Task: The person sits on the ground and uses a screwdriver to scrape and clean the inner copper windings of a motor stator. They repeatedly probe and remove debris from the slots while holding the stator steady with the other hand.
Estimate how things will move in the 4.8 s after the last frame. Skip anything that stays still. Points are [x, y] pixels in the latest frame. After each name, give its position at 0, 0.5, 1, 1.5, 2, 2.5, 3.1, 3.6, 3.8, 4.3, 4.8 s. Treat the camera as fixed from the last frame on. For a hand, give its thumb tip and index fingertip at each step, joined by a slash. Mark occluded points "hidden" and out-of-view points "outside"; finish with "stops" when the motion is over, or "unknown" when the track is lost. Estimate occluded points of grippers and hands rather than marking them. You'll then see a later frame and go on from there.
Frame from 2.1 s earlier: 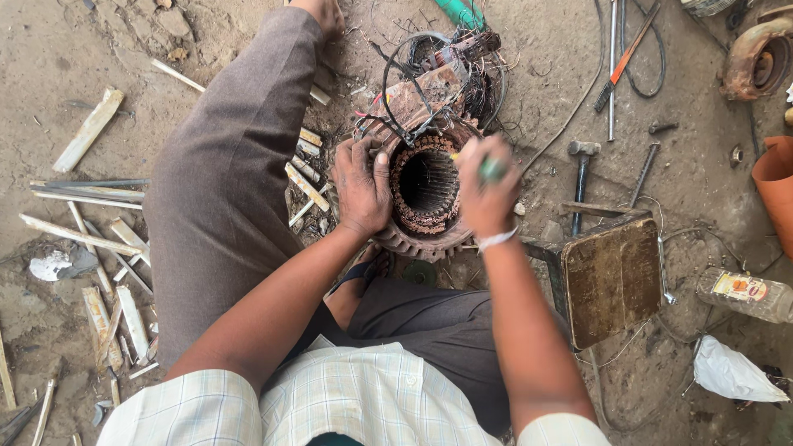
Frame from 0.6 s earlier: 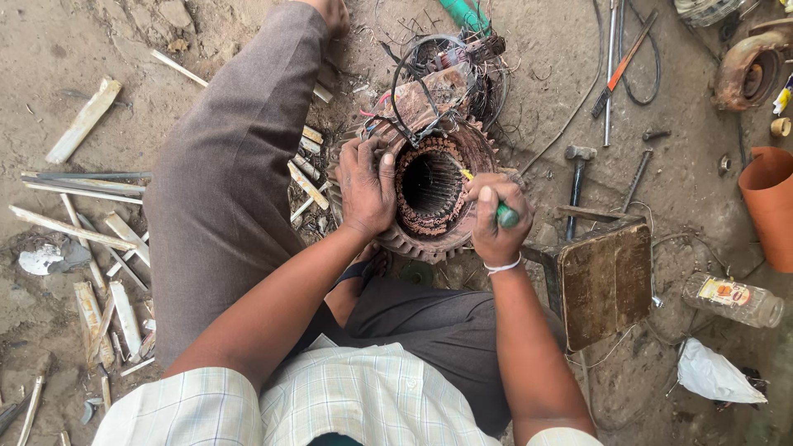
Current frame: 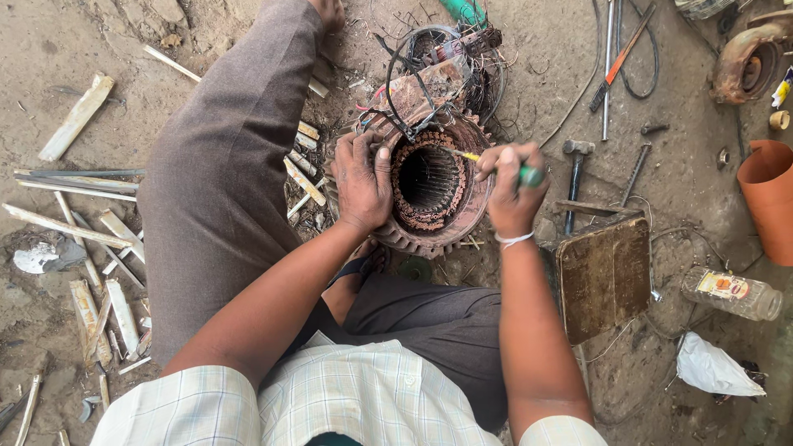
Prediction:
green-handled screwdriver: [488, 161] [524, 166] [537, 219] [529, 217] [521, 173] [502, 158] [485, 175] [502, 140] [525, 154] [491, 183] [497, 155]
left hand: [385, 151]/[376, 135] [466, 217]/[463, 195] [452, 190]/[424, 155] [474, 173]/[438, 160] [416, 208]/[423, 200] [374, 150]/[357, 140] [376, 149]/[358, 133] stops
right hand: [509, 150]/[502, 161] [556, 158]/[547, 166] [583, 222]/[568, 229] [576, 218]/[560, 224] [559, 168]/[550, 167] [529, 151]/[529, 152] [500, 174]/[503, 179] [514, 121]/[517, 128] [549, 146]/[545, 149] [511, 183]/[500, 186] [523, 130]/[513, 143]

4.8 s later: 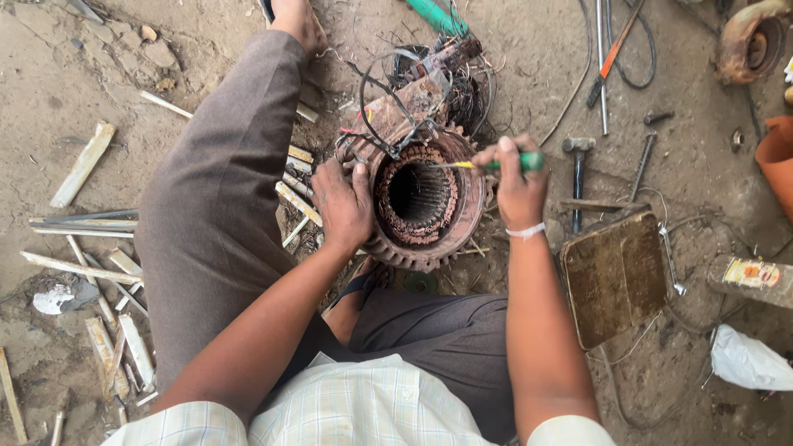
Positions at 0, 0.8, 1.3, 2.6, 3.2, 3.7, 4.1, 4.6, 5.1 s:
green-handled screwdriver: [483, 165] [516, 207] [471, 182] [487, 187] [499, 172] [542, 232] [535, 231] [528, 228] [517, 202]
left hand: [363, 165]/[342, 155] [430, 163]/[427, 169] [421, 173]/[419, 175] [420, 178]/[406, 176] [427, 177]/[420, 177] [429, 166]/[421, 174] [421, 166]/[416, 170] [421, 165]/[420, 169] [419, 171]/[405, 169]
right hand: [506, 137]/[498, 151] [548, 208]/[534, 216] [490, 174]/[482, 181] [521, 175]/[502, 185] [554, 146]/[532, 166] [609, 229]/[580, 238] [599, 228]/[572, 235] [586, 221]/[562, 228] [570, 200]/[546, 207]

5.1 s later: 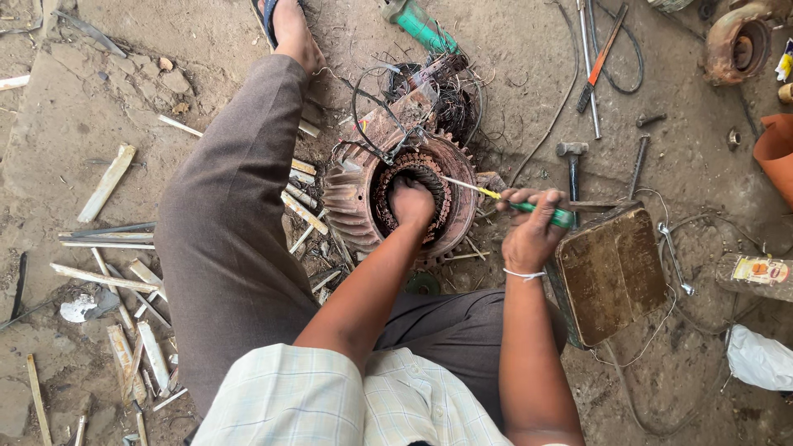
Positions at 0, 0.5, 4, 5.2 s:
green-handled screwdriver: [506, 198] [516, 215] hidden hidden
right hand: [554, 193]/[533, 201] [564, 211]/[544, 214] outside [571, 316]/[569, 325]

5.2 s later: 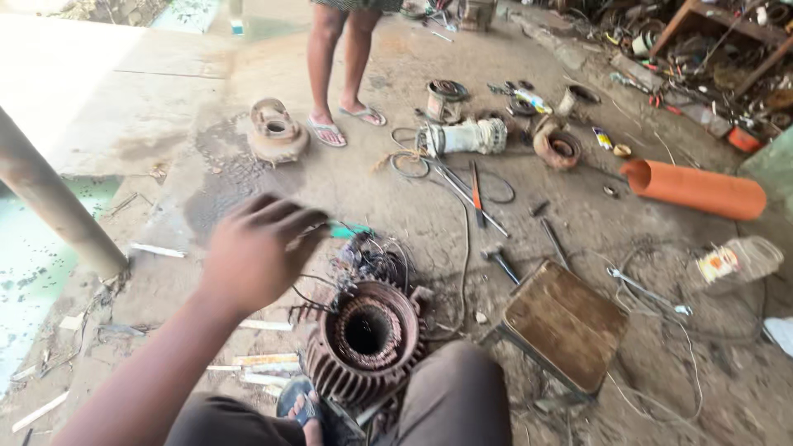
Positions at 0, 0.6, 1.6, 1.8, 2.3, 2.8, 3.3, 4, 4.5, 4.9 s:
green-handled screwdriver: hidden [480, 282] [437, 223] [436, 252] [431, 257] [414, 278] [395, 288] [427, 277] [442, 208] [447, 191]
right hand: [561, 375]/[573, 388] [498, 276]/[496, 278] [439, 213]/[451, 187] [445, 241]/[459, 218] [433, 248]/[454, 217] [419, 273]/[433, 248] [400, 284]/[412, 261] [430, 272]/[441, 248] [432, 210]/[433, 195] [427, 195]/[435, 185]

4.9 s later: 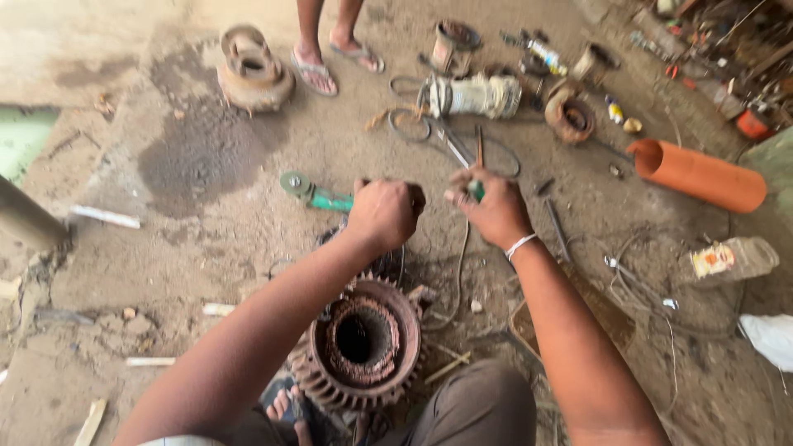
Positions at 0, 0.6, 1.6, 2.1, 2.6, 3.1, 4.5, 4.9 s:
green-handled screwdriver: [473, 190] hidden [487, 222] [422, 256] [417, 260] [409, 294] [370, 260] [416, 294]
left hand: [408, 210]/[416, 214] [469, 190]/[504, 141] [373, 298]/[388, 275] [335, 307]/[344, 276] [317, 268]/[314, 244] [361, 220]/[351, 171] [391, 272]/[395, 210] [333, 225]/[326, 175]
right hand: [449, 192]/[458, 179] [547, 162]/[569, 100] [480, 240]/[472, 198] [415, 248]/[416, 222] [432, 248]/[441, 226] [422, 286]/[433, 266] [362, 261]/[363, 239] [418, 288]/[433, 272]

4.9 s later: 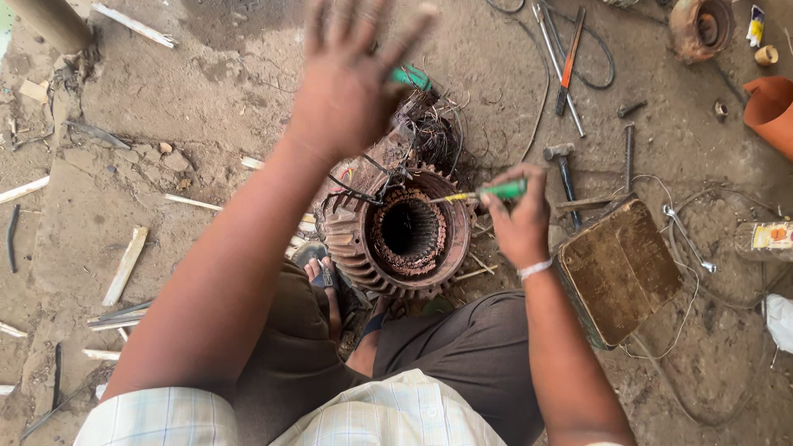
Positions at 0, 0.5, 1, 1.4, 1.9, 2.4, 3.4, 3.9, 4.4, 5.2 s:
green-handled screwdriver: [478, 195] [478, 207] [435, 241] [438, 218] [441, 159] [470, 189] [494, 194] [498, 196] [485, 194] [468, 204]
left hand: [417, 85]/[427, 8] [175, 57]/[144, 41] [213, 56]/[183, 35] [211, 65]/[181, 45] [219, 63]/[188, 35] [232, 15]/outside [403, 197]/[392, 191] [397, 208]/[393, 199] [400, 217]/[391, 208] [398, 212]/[391, 217]
right hand: [482, 188]/[506, 174] [489, 214]/[514, 208] [442, 263]/[447, 266] [437, 229]/[447, 220] [444, 146]/[457, 118] [478, 180]/[502, 162] [507, 192]/[537, 186] [511, 193]/[542, 187] [496, 193]/[529, 181] [478, 202]/[504, 187]

